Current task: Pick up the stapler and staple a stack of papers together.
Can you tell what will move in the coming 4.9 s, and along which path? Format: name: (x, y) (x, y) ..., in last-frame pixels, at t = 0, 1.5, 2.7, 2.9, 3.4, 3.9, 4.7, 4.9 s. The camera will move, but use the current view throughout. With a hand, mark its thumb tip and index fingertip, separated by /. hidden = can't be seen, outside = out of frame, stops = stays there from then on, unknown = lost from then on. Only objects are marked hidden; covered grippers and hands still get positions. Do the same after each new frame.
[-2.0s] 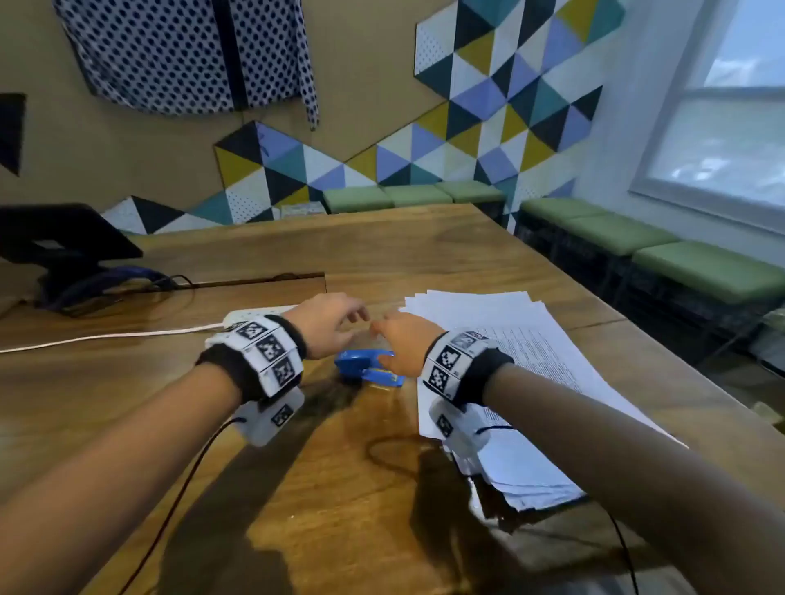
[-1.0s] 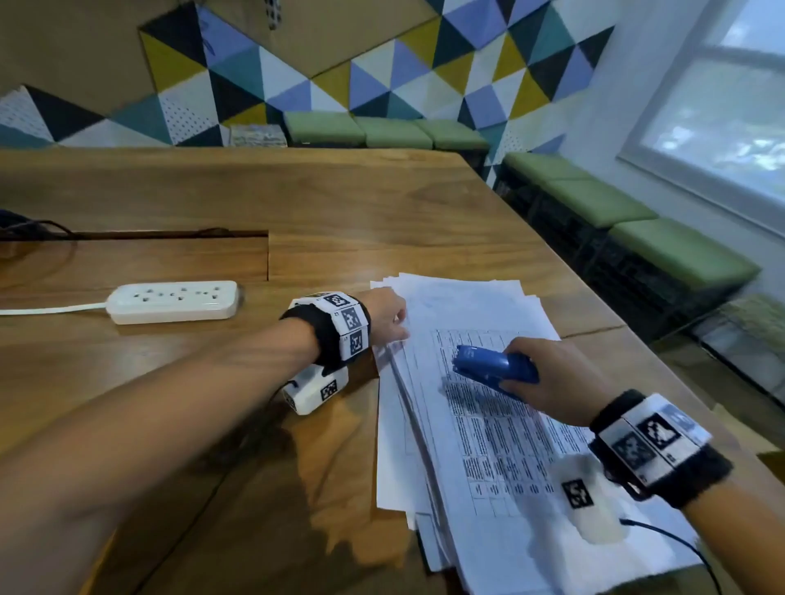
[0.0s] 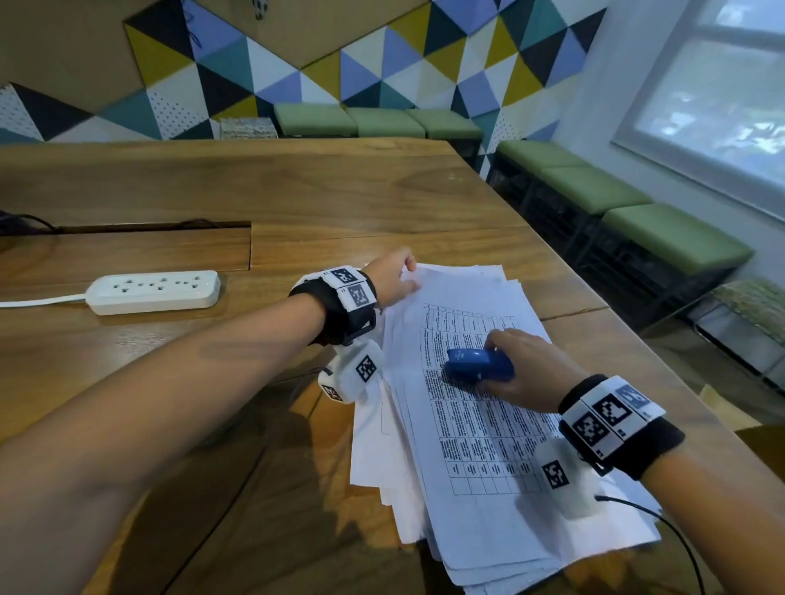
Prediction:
blue stapler: (480, 367) (326, 495) (300, 503) (297, 509) (287, 510) stops
paper stack with printed table: (485, 411) outside (399, 588) (397, 588) outside outside outside outside
left hand: (418, 282)/(413, 270) (266, 570)/(302, 433) (287, 562)/(307, 410) (287, 565)/(306, 409) (285, 566)/(307, 409) stops
right hand: (477, 383)/(484, 359) (309, 520)/(311, 483) (293, 528)/(294, 490) (279, 534)/(297, 494) (276, 529)/(291, 495) (273, 535)/(289, 496) (269, 530)/(296, 496) (275, 530)/(285, 491)

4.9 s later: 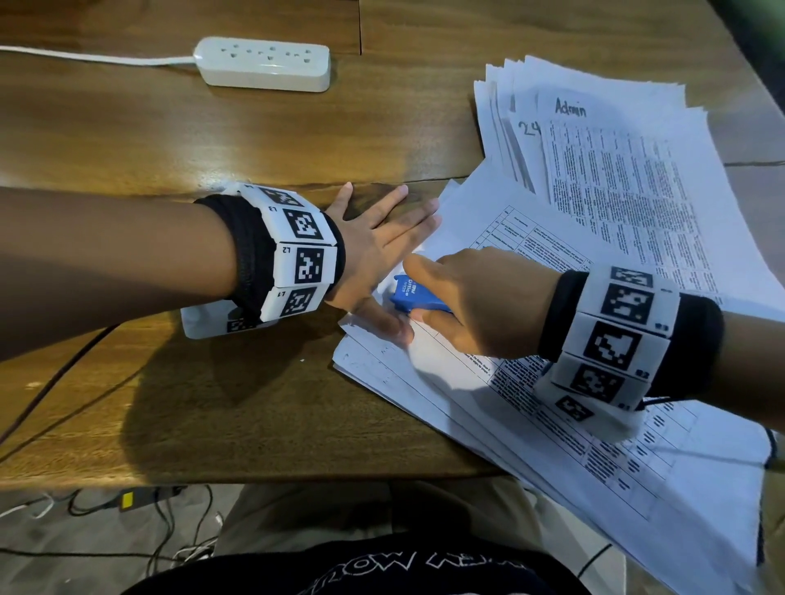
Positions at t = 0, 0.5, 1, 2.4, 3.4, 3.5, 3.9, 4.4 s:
blue stapler: (416, 296) (406, 305) (447, 287) (411, 338) (407, 340) (405, 338) (409, 338) (420, 337)
paper stack with printed table: (534, 383) (536, 387) (547, 383) (546, 408) (548, 415) (542, 413) stops
left hand: (418, 341)/(436, 213) (397, 309)/(436, 211) (414, 346)/(440, 214) (406, 359)/(428, 241) (403, 370)/(429, 239) stops
right hand: (410, 308)/(418, 279) (462, 328)/(445, 309) (436, 299)/(451, 271) (413, 350)/(412, 325) (408, 358)/(419, 329) (407, 351)/(409, 323) (404, 354)/(417, 321) (397, 349)/(428, 325)

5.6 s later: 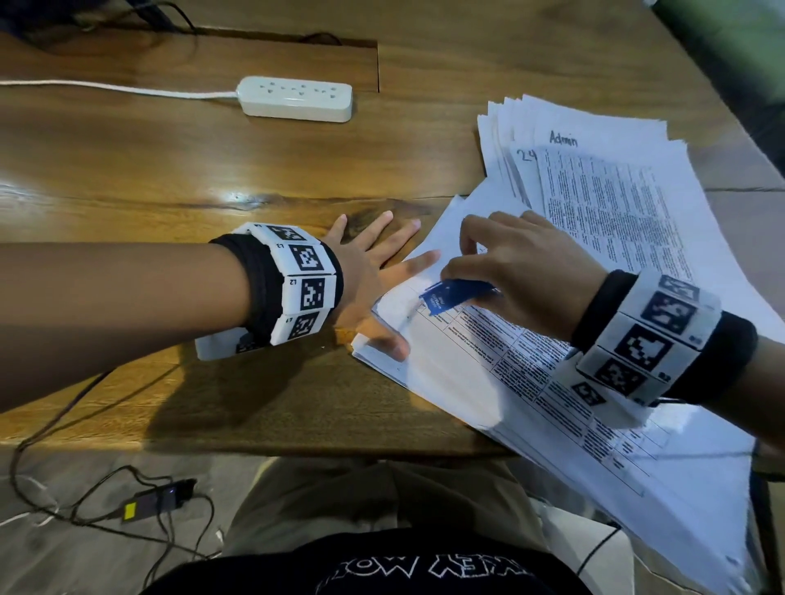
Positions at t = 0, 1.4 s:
blue stapler: (456, 293) (546, 236)
paper stack with printed table: (552, 374) (584, 375)
left hand: (415, 354)/(437, 246) (413, 335)/(379, 302)
right hand: (458, 307)/(454, 284) (427, 290)/(429, 283)

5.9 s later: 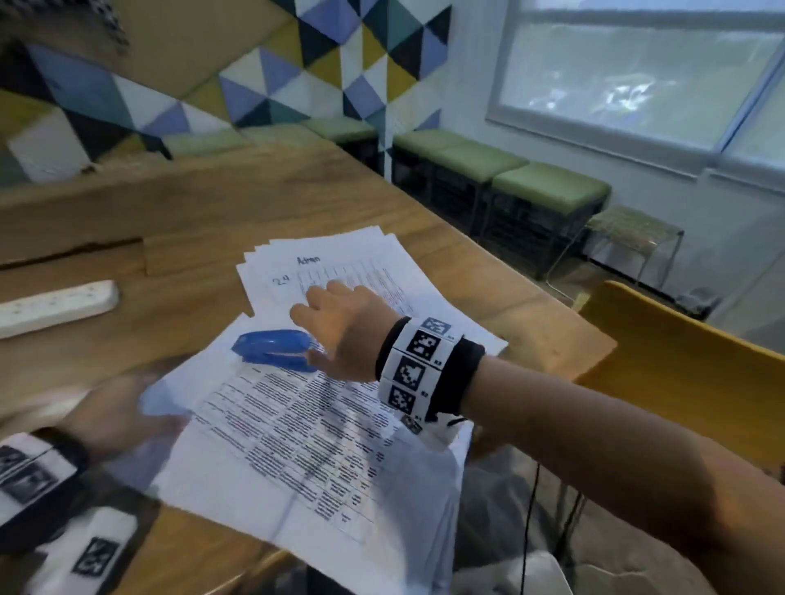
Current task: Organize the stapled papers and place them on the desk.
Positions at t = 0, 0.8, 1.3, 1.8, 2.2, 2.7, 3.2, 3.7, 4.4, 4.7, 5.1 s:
blue stapler: (277, 348) (254, 266) (226, 285) (226, 285) (226, 285) (226, 285) (226, 285) (226, 285) hidden hidden hidden
paper stack with printed table: (313, 442) (322, 423) (292, 393) (95, 170) (68, 217) (66, 217) (71, 230) (46, 196) (74, 245) (75, 242) (80, 241)
left hand: (178, 433)/(161, 394) (182, 406)/(181, 378) (156, 335)/(151, 316) outside outside outside outside outside outside outside outside
right hand: (304, 351)/(299, 319) (340, 282)/(320, 282) (295, 297)/(301, 257) (211, 115)/(232, 91) (153, 136)/(159, 104) (118, 161)/(141, 114) (137, 132)/(142, 90) (124, 100)/(136, 72) (151, 194)/(161, 144) (162, 203)/(179, 160) (166, 220)/(179, 177)

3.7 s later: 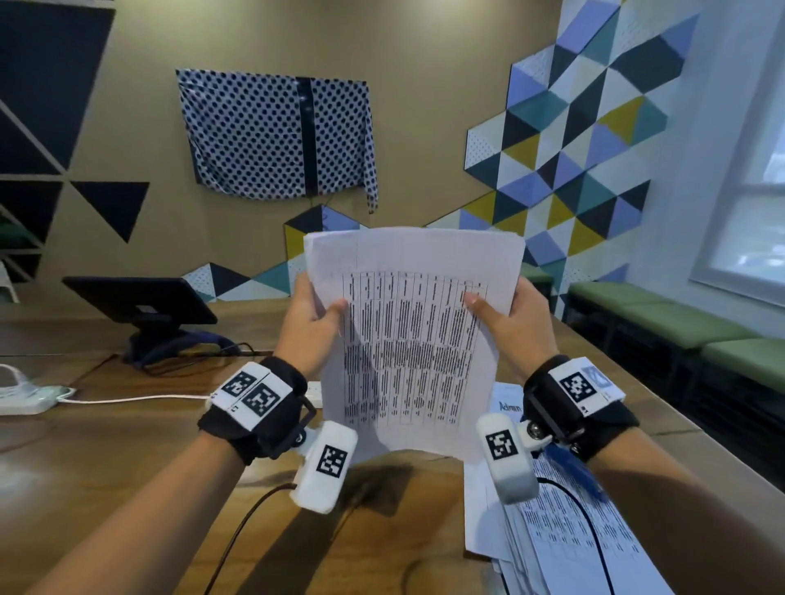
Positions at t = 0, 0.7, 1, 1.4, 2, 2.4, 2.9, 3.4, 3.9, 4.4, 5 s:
blue stapler: (577, 471) hidden hidden hidden hidden (559, 450) (515, 319) (432, 279) (464, 280) (506, 279) (558, 464)
paper stack with printed table: (407, 347) (404, 378) (404, 375) (404, 374) (404, 481) (411, 484) (416, 468) (412, 445) (417, 457) (435, 462) (398, 471)
left hand: (340, 296)/(334, 272) (339, 338)/(333, 304) (339, 341)/(336, 318) (338, 346)/(336, 327) (347, 407)/(354, 390) (357, 417)/(364, 405) (353, 399)/(368, 385) (385, 387)/(397, 359) (405, 397)/(422, 352) (395, 383)/(412, 370) (332, 395)/(344, 373)
right hand: (468, 296)/(479, 280) (456, 352)/(468, 318) (459, 358)/(474, 329) (456, 370)/(468, 339) (522, 427)/(534, 405) (553, 445)/(575, 455) (485, 315)/(496, 314) (414, 277)/(423, 264) (463, 232)/(449, 257) (521, 239)/(513, 225) (539, 477)/(570, 466)

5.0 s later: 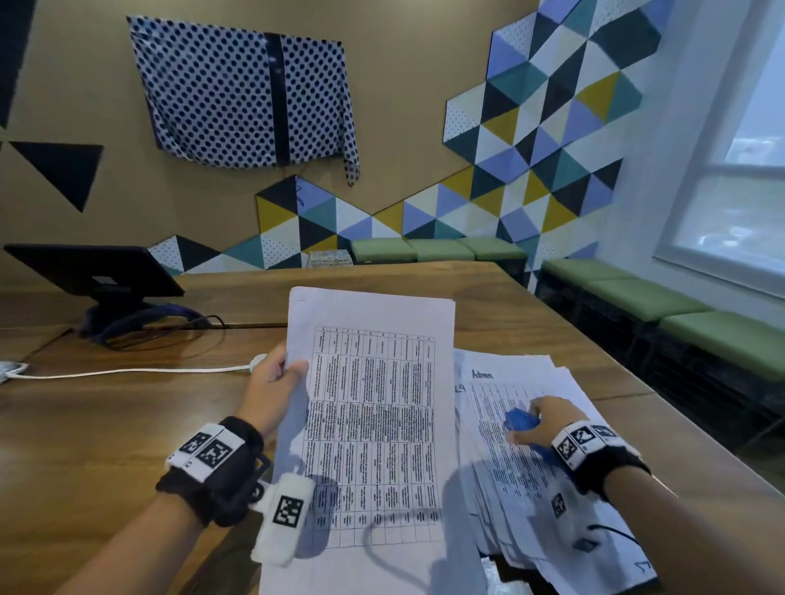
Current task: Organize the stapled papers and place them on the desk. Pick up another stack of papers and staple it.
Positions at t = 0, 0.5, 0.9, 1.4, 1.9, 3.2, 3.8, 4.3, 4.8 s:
blue stapler: (524, 424) (533, 430) (541, 435) (541, 435) (535, 431) (495, 418) (431, 445) (423, 448) (422, 452)
paper stack with printed table: (370, 436) (360, 409) (333, 488) (338, 509) stops
paper stack marked Admin 24: (540, 460) (540, 460) (540, 460) (540, 460) (540, 460) (528, 467) (476, 499) (462, 491) (456, 494)
left hand: (304, 364)/(316, 341) (288, 341)/(300, 324) (282, 402)/(264, 409) (328, 411)/(317, 391) (449, 400)/(447, 399) (406, 436)/(397, 438) (384, 475)/(381, 431) (394, 507)/(406, 436) (395, 508)/(407, 433)
right hand: (506, 438)/(535, 427) (428, 417)/(429, 401) (402, 482)/(421, 462) (443, 439)/(459, 438) (521, 449)/(535, 413) (480, 430)/(482, 424) (425, 456)/(414, 442) (419, 467)/(405, 448) (421, 469)/(407, 451)

